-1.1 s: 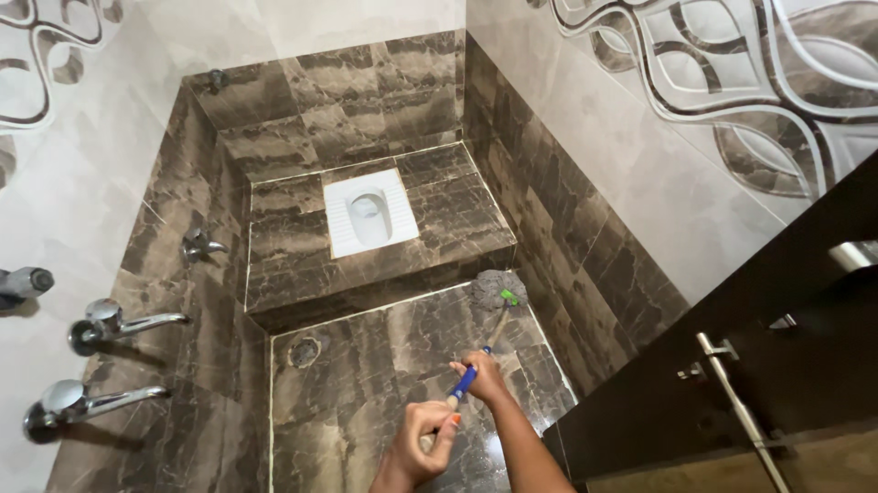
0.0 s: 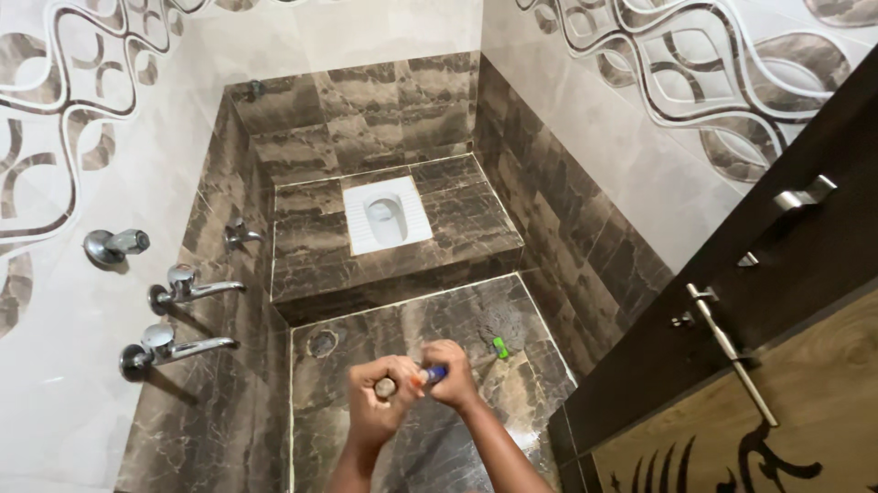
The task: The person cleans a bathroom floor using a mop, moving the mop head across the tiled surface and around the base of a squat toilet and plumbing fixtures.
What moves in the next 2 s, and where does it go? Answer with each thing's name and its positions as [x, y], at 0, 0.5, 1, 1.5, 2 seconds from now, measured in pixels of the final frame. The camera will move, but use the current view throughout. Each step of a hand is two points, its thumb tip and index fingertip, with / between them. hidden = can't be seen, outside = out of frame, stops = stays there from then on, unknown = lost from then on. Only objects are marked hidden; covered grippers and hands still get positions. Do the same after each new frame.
grey string mop with blue grip: [471, 360] [463, 354] [477, 332] [460, 341] [423, 358]
left hand: [417, 369]/[411, 390] [425, 387]/[386, 408] [446, 398]/[428, 414] [417, 382]/[395, 409] [396, 397]/[368, 418]
right hand: [416, 379]/[431, 369] [409, 367]/[428, 374] [431, 364]/[439, 370] [412, 382]/[433, 380] [386, 400]/[402, 388]

